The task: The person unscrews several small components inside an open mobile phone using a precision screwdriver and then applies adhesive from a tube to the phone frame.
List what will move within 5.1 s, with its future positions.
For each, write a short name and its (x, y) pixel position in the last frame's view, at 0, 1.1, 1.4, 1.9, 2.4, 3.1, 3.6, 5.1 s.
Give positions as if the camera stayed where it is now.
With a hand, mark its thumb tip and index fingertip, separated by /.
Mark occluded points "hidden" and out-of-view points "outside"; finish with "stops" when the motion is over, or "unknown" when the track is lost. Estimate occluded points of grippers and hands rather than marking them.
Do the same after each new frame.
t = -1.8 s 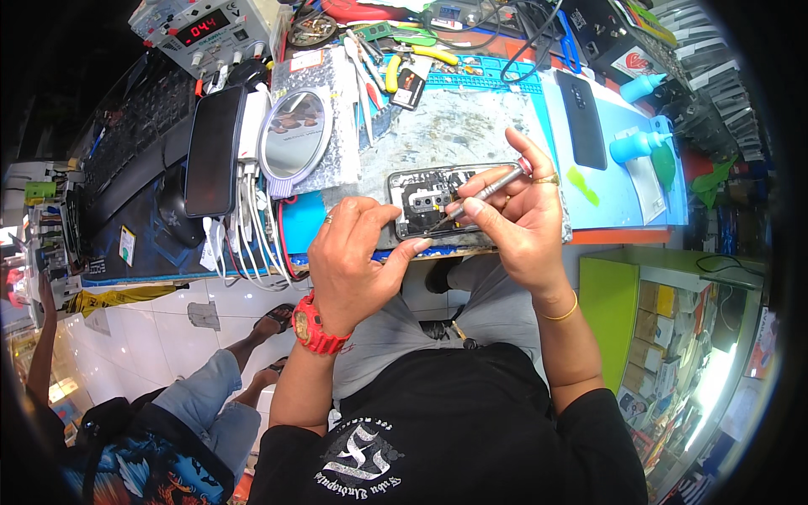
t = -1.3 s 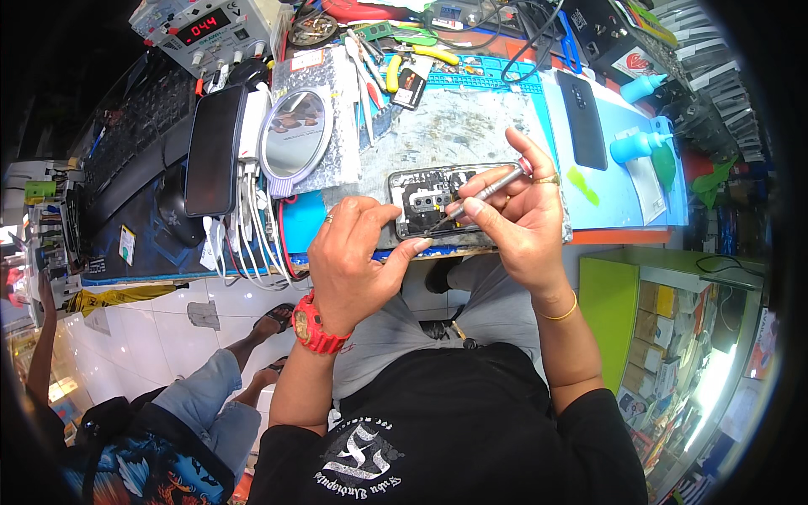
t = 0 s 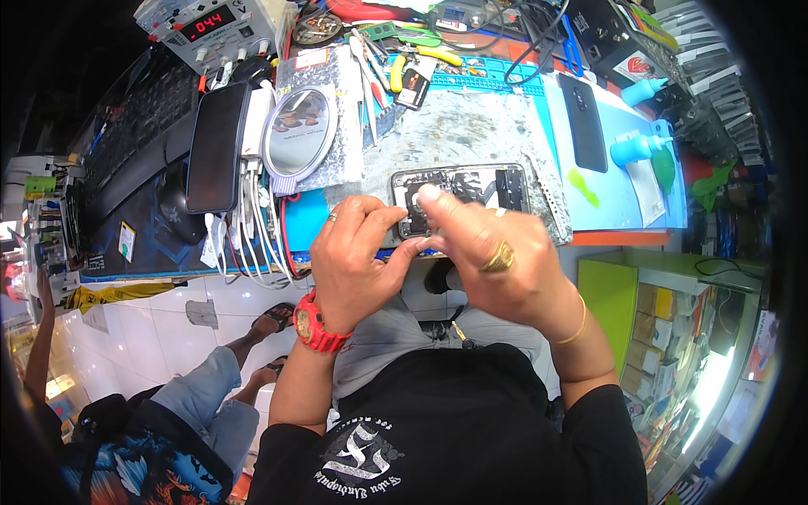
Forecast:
silver precision screwdriver: (427, 212) (430, 242) (450, 201) (479, 138) (465, 129) (500, 142) (498, 143) hidden
left hand: (417, 240)/(401, 214) (412, 248)/(401, 223) (409, 254)/(399, 227) (421, 247)/(402, 219) (425, 245)/(404, 217) (424, 244)/(402, 216) (423, 243)/(402, 218) (412, 231)/(389, 209)
right hand: (448, 243)/(431, 194) (427, 274)/(407, 251) (434, 265)/(413, 237) (447, 163)/(476, 81) (445, 143)/(480, 73) (481, 148)/(520, 94) (474, 151)/(514, 95) (440, 160)/(425, 77)

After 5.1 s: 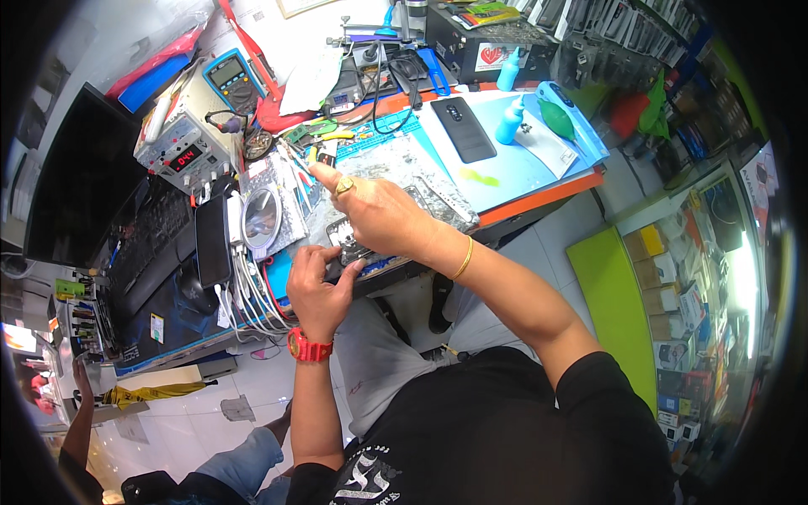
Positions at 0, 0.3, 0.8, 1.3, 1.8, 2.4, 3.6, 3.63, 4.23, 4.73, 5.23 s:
adhesive tube with yellow band: hidden hidden hidden hidden hidden hidden (470, 295) (472, 296) (548, 241) (538, 174) (383, 154)
small black tube cap: hidden hidden hidden hidden hidden hidden (419, 351) (421, 352) hidden hidden (346, 189)
left hand: (362, 264)/(339, 253) (362, 262)/(340, 251) (366, 261)/(342, 249) (372, 350)/(350, 332) (396, 359)/(378, 337) (393, 360)/(379, 340) (437, 349)/(427, 319) (437, 350)/(429, 321) (385, 314)/(389, 319) (360, 168)/(354, 154) (388, 340)/(372, 323)
right hand: (355, 206)/(319, 157) (358, 193)/(342, 148) (428, 148)/(432, 137) (472, 252)/(476, 245) (534, 26)/(518, 14) (501, 21)/(486, 13) (473, 299)/(456, 283) (471, 303)/(456, 287) (571, 219)/(544, 211) (560, 151)/(525, 141) (392, 107)/(356, 139)

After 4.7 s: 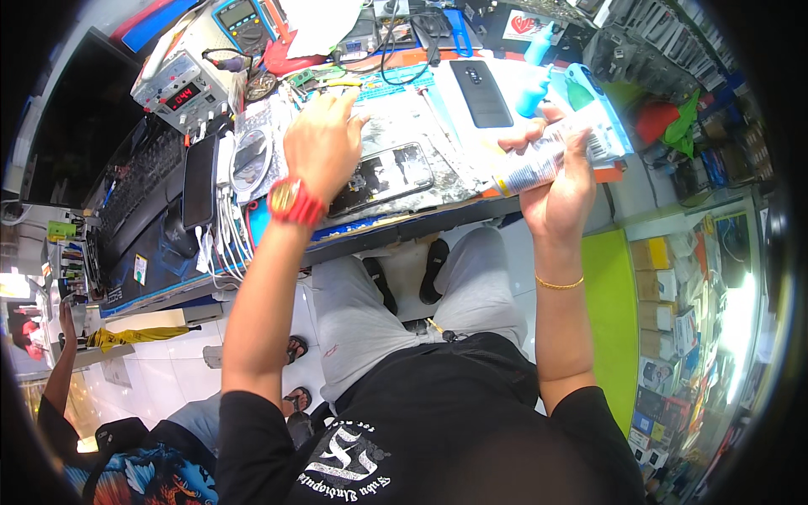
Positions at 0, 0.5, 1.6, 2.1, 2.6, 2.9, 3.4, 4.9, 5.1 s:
adhesive tube with yellow band: (555, 151) (384, 102) (335, 129) (335, 129) (331, 124) (328, 121) (331, 117) (348, 107) (353, 103)
left hand: (361, 118)/(357, 103) (370, 304)/(356, 283) unknown
right hand: (584, 131)/(546, 113) (400, 52)/(357, 84) (309, 90)/(309, 126) (307, 93)/(308, 127) (303, 89)/(305, 124) (301, 86)/(304, 122) (295, 92)/(298, 103) (315, 76)/(323, 98) (325, 77)/(325, 105)

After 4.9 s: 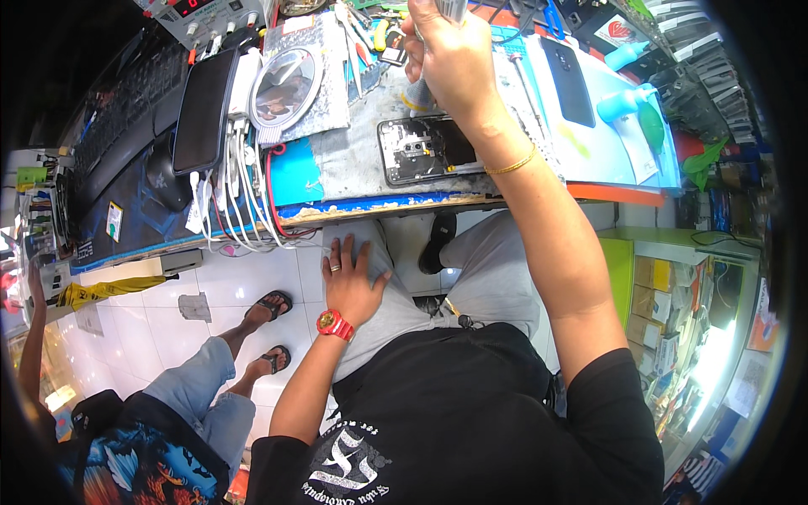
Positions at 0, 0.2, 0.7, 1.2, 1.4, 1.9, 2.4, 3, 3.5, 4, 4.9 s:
adhesive tube with yellow band: (434, 48) (435, 46) (444, 45) (458, 45) (469, 46) (482, 49) (499, 50) (506, 52) (517, 55) (531, 59) (540, 67)
right hand: outside/(399, 28) (410, 4)/(396, 39) (418, 13)/(407, 21) (437, 15)/(418, 20) (443, 22)/(425, 13) (467, 26)/outside (480, 42)/outside (486, 49)/(484, 8) (497, 48)/(497, 5) (512, 34)/(500, 15) (522, 53)/(526, 11)

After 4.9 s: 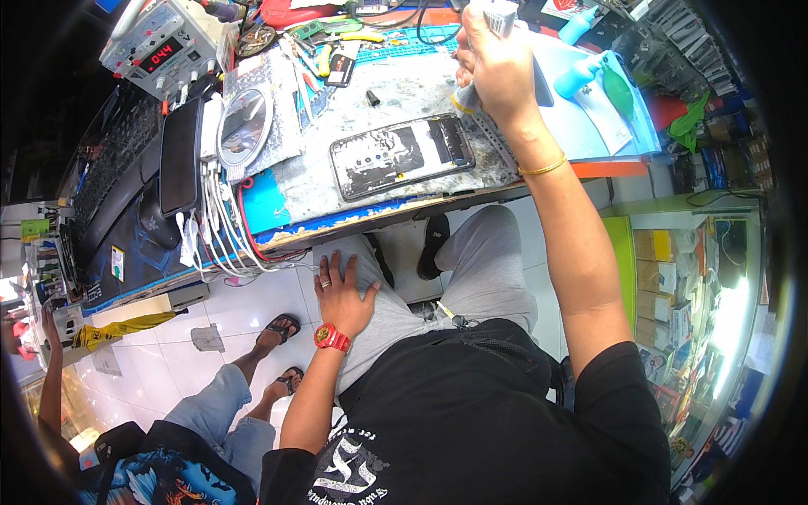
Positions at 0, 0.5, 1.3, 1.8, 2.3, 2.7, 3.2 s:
adhesive tube with yellow band: (484, 58) (489, 65) (496, 80) (501, 90) (504, 101) (502, 103) (496, 105)
right hand: (464, 48)/(457, 5) (471, 24)/(462, 41) (483, 37)/(472, 53) (482, 40)/(471, 69) (487, 54)/(475, 80) (486, 51)/(473, 83) (479, 52)/(464, 86)

